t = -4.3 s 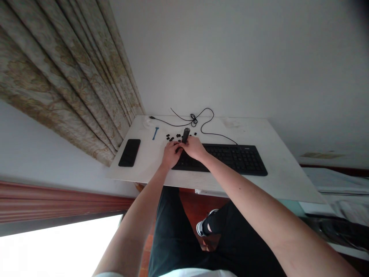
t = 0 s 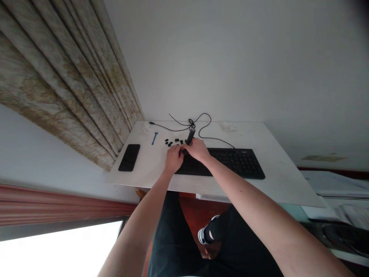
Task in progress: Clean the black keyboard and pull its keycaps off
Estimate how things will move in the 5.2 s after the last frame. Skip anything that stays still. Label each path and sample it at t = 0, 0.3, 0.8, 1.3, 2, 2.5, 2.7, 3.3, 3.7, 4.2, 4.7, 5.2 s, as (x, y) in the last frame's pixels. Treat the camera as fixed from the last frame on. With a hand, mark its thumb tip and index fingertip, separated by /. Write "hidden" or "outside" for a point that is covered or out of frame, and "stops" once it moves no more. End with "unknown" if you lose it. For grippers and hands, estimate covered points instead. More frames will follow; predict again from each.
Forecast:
black keycap puller with brush: (190, 138) (190, 138) (186, 143) (189, 154) (287, 154) (282, 153) (282, 153) (248, 140) (199, 139) (194, 137) (191, 142) (193, 145)
black keycap: hidden hidden hidden hidden (181, 150) (177, 140) hidden hidden hidden hidden hidden hidden
left hand: (180, 154)/(184, 151) (180, 153)/(184, 151) (182, 153)/(184, 152) (182, 155)/(185, 154) (180, 152)/(185, 150) (174, 141)/(177, 141) (180, 145)/(185, 143) (179, 155)/(185, 147) (180, 156)/(186, 147) (182, 155)/(186, 146) (186, 156)/(189, 147) (185, 154)/(190, 151)
right hand: (184, 145)/(186, 149) (184, 145)/(186, 150) (183, 149)/(182, 151) (184, 155)/(182, 153) (269, 149)/(268, 152) (266, 151)/(263, 155) (266, 150)/(263, 155) (234, 140)/(234, 145) (191, 144)/(193, 149) (188, 144)/(190, 149) (187, 149)/(188, 151) (188, 151)/(186, 152)

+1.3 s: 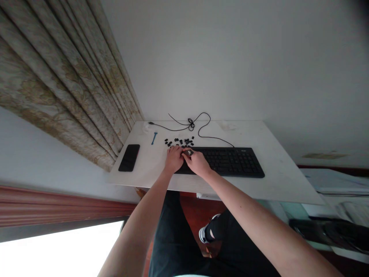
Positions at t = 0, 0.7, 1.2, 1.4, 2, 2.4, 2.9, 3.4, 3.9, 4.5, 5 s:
black keycap puller with brush: (188, 153) (286, 153) (282, 151) (282, 152) (248, 139) (198, 138) (193, 137) (190, 142) (192, 145) (195, 153) (271, 141)
black keycap: hidden (180, 150) (177, 140) hidden hidden hidden hidden hidden hidden hidden hidden
left hand: (181, 154)/(185, 153) (180, 151)/(184, 149) (174, 141)/(177, 140) (179, 145)/(184, 142) (179, 155)/(185, 147) (180, 155)/(185, 147) (182, 155)/(186, 146) (186, 156)/(189, 147) (185, 153)/(189, 151) (186, 155)/(191, 153) (185, 152)/(190, 149)
right hand: (184, 155)/(181, 152) (268, 148)/(267, 151) (266, 150)/(263, 154) (266, 149)/(263, 154) (234, 139)/(233, 145) (190, 144)/(192, 149) (187, 144)/(190, 148) (187, 149)/(187, 151) (187, 150)/(186, 152) (189, 155)/(185, 153) (253, 141)/(252, 143)

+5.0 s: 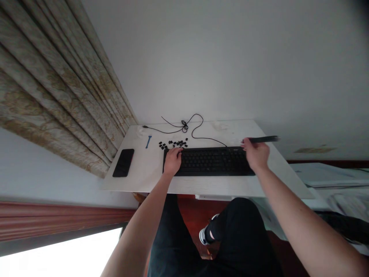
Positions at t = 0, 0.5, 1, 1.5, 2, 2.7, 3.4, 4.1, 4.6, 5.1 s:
black keycap puller with brush: (259, 139) (265, 144) (271, 148) (276, 148) (196, 141) (188, 141) (190, 154) (272, 151) stops
black keycap: hidden hidden hidden hidden hidden hidden hidden (180, 151) (176, 142) hidden
left hand: (179, 154)/(184, 151) (175, 149)/(179, 146) (178, 150)/(183, 146) (178, 157)/(185, 150) (181, 157)/(185, 149) (180, 154)/(185, 151) (184, 157)/(188, 154) (180, 152)/(185, 148) (174, 145)/(177, 142) (183, 155)/(191, 151)

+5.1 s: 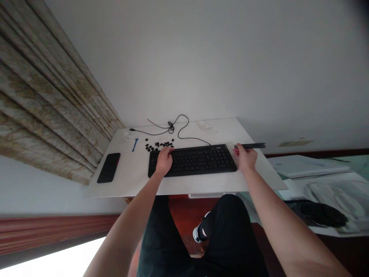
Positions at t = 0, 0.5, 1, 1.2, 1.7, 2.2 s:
black keycap puller with brush: (250, 146) (204, 141) (178, 142) (176, 142) (176, 146) (179, 156)
right hand: (237, 144)/(237, 147) (194, 145)/(196, 147) (172, 148)/(175, 153) (171, 149)/(174, 152) (172, 152)/(172, 153) (173, 158)/(170, 155)

